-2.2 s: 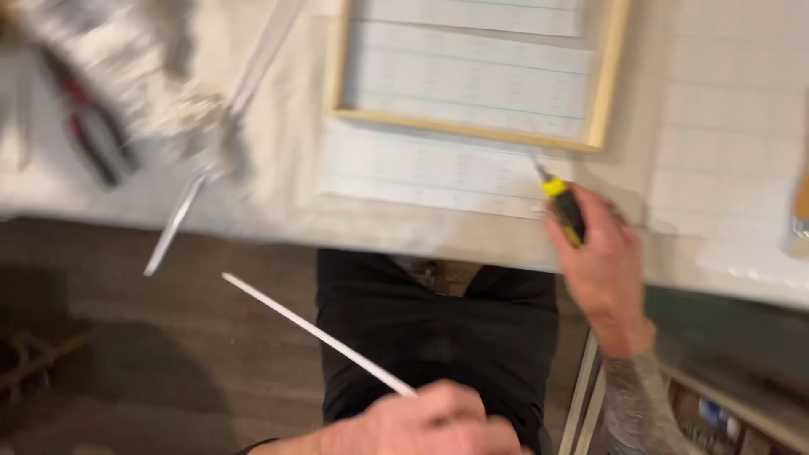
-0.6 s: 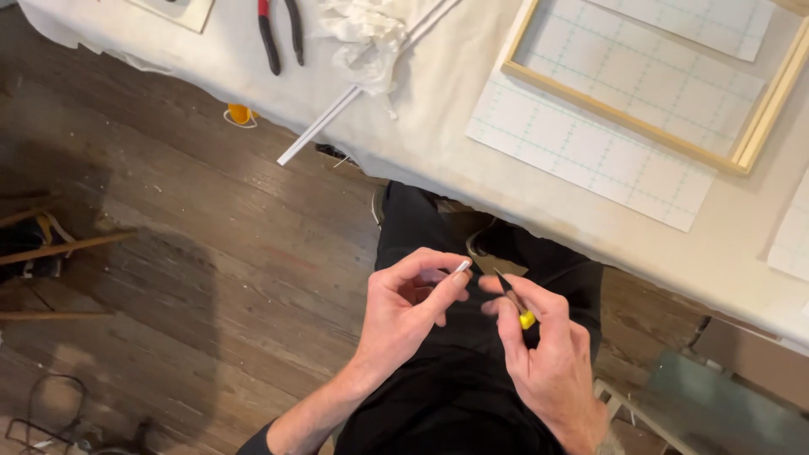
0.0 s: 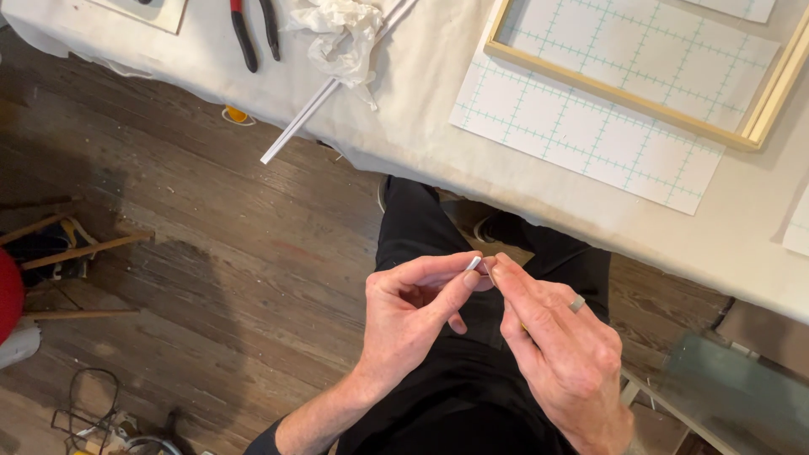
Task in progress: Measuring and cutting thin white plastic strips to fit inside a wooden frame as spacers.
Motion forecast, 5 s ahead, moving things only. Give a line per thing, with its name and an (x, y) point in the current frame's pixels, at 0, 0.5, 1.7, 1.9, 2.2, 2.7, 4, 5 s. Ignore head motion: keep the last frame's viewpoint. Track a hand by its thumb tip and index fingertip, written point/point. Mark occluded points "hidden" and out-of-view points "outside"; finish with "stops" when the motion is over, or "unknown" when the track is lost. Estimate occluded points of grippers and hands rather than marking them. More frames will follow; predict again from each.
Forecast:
yellow and black utility knife: (523, 327) hidden hidden hidden hidden hidden (577, 311) (570, 320)
thin white plastic strip: (471, 265) (474, 264) (475, 264) (475, 265) (479, 265) (482, 267) (480, 273) (489, 294)
left hand: (468, 276)/(477, 255) (470, 277)/(479, 256) (471, 277)/(478, 253) (471, 275)/(479, 254) (474, 277)/(484, 259) (478, 279)/(487, 258) (474, 285)/(485, 264) (485, 303)/(491, 280)
right hand: (509, 294)/(505, 258) (510, 289)/(504, 257) (511, 294)/(501, 257) (513, 297)/(501, 256) (518, 302)/(502, 265) (519, 297)/(509, 258) (530, 311)/(508, 270) (505, 302)/(513, 280)

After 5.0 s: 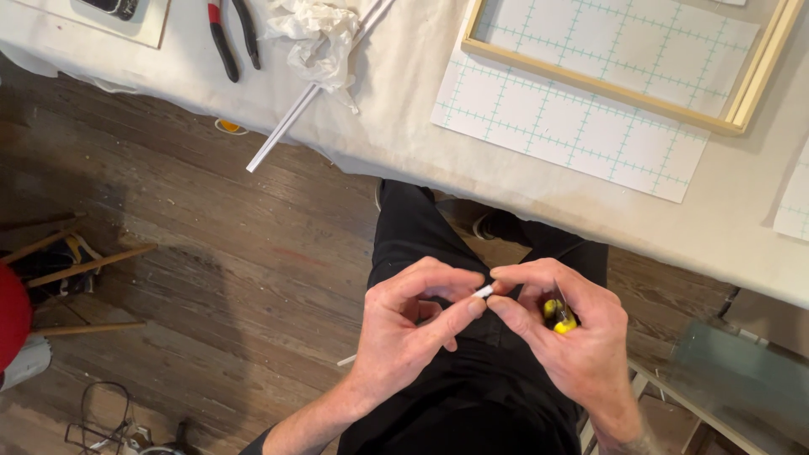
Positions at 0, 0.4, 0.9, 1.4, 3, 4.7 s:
yellow and black utility knife: (560, 316) (528, 305) (470, 297) (418, 311) (423, 307) hidden
thin white plastic strip: (479, 293) (397, 319) (397, 286) (333, 268) (344, 266) hidden
left hand: (475, 302)/(480, 279) (446, 309)/(444, 301) (387, 306)/(371, 286) (349, 307)/(345, 295) (276, 271)/(281, 274) (319, 136)/(312, 140)
right hand: (496, 300)/(502, 278) (470, 301)/(475, 290) (424, 286)/(426, 276) (377, 298)/(376, 287) (409, 273)/(409, 267) unknown

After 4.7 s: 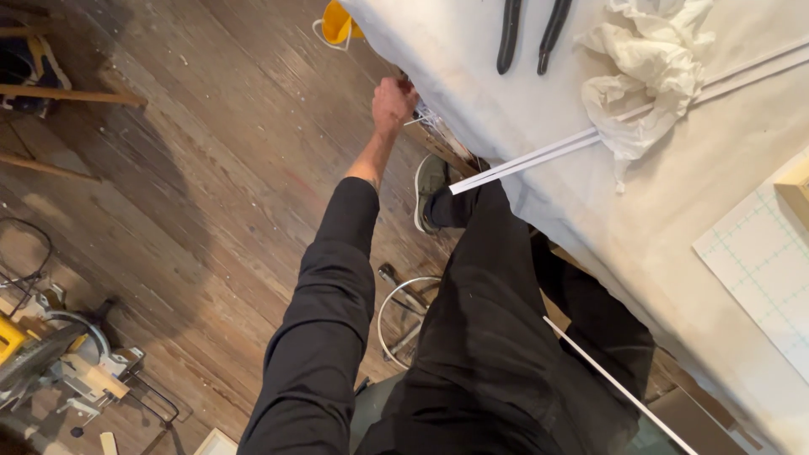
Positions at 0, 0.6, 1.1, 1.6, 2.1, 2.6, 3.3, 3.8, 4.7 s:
thin white plastic strip: hidden hidden hidden (564, 386) (622, 442) outside outside outside outside
left hand: (418, 90)/(406, 88) (410, 94)/(406, 90) (411, 91)/(409, 85) (543, 350)/(562, 334) outside outside outside outside outside

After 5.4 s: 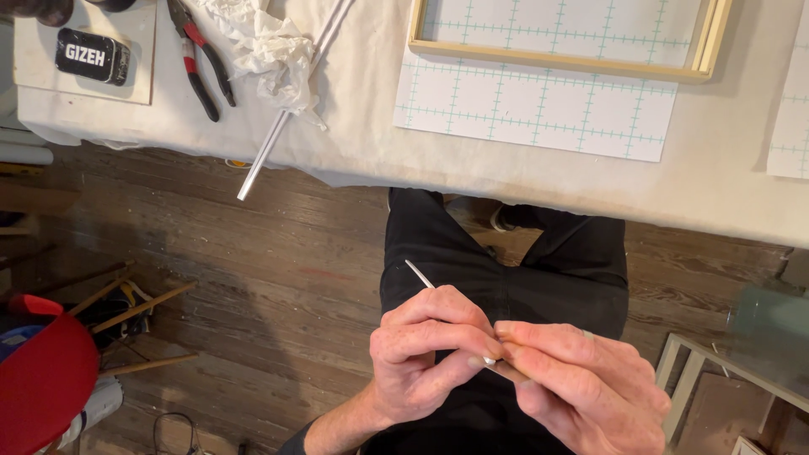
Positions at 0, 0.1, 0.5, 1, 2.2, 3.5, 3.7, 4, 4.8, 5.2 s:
yellow and black utility knife: (508, 372) (509, 373) (509, 374) (508, 372) (502, 376) (519, 360) (554, 373) (561, 368) (576, 352) (603, 341)
thin white plastic strip: (425, 281) (422, 279) (422, 280) (423, 281) (414, 278) (377, 306) (386, 309) (369, 310) (379, 308) (433, 281)
left hand: (494, 353)/(489, 344) (494, 353)/(489, 346) (493, 354)/(488, 347) (489, 351)/(487, 345) (486, 355)/(485, 349) (490, 356)/(492, 339) (490, 352)/(493, 335) (490, 344)/(494, 329) (511, 334)/(517, 319) (558, 280)/(569, 256)
right hand: (507, 373)/(523, 340) (506, 371)/(523, 340) (509, 371)/(524, 340) (507, 368)/(524, 339) (503, 382)/(517, 347) (506, 347)/(520, 337) (508, 341)/(518, 333) (511, 343)/(516, 332) (528, 337)/(527, 324) (603, 303)/(588, 293)

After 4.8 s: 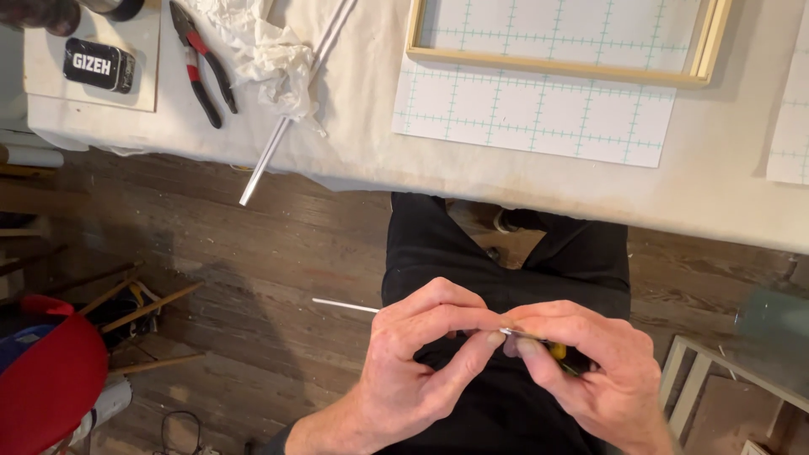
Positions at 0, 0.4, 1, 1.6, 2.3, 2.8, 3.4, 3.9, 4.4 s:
yellow and black utility knife: (564, 354) (595, 343) (680, 334) (659, 242) (655, 223) (654, 224) (651, 227) (647, 228) (646, 220)
thin white plastic strip: (367, 308) (420, 282) (491, 214) (511, 148) (519, 147) (522, 148) (519, 149) (507, 154) (500, 156)
left hand: (496, 334)/(501, 320) (546, 282)/(556, 257) (613, 217)/(625, 196) (611, 173)/(640, 143) (616, 181)/(639, 152) (618, 181)/(641, 154) (614, 182)/(640, 154) (609, 187)/(629, 157) (607, 192)/(627, 153)
right hand: (517, 338)/(515, 325) (595, 305)/(581, 295) (694, 273)/(676, 265) (638, 250)/(673, 197) (631, 250)/(647, 190) (627, 254)/(641, 191) (623, 256)/(638, 194) (620, 255)/(635, 194) (621, 251)/(635, 187)

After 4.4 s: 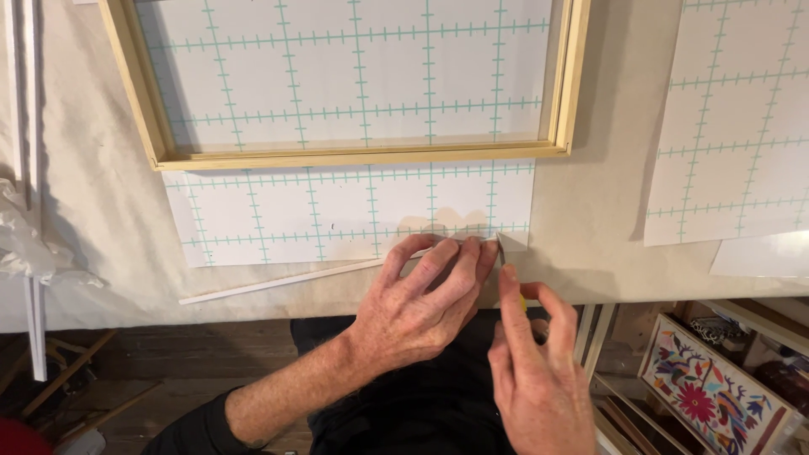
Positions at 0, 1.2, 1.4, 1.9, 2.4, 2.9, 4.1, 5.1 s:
yellow and black utility knife: (522, 308) (512, 338) (518, 340) (506, 329) (504, 328) (521, 321) (523, 334) (506, 327)
left hand: (474, 283)/(487, 243) (468, 296)/(484, 261) stops
right hand: (501, 340)/(504, 272) (498, 351)/(515, 292) (506, 350)/(530, 305) (494, 339)/(511, 294) (494, 341)/(508, 294) stops

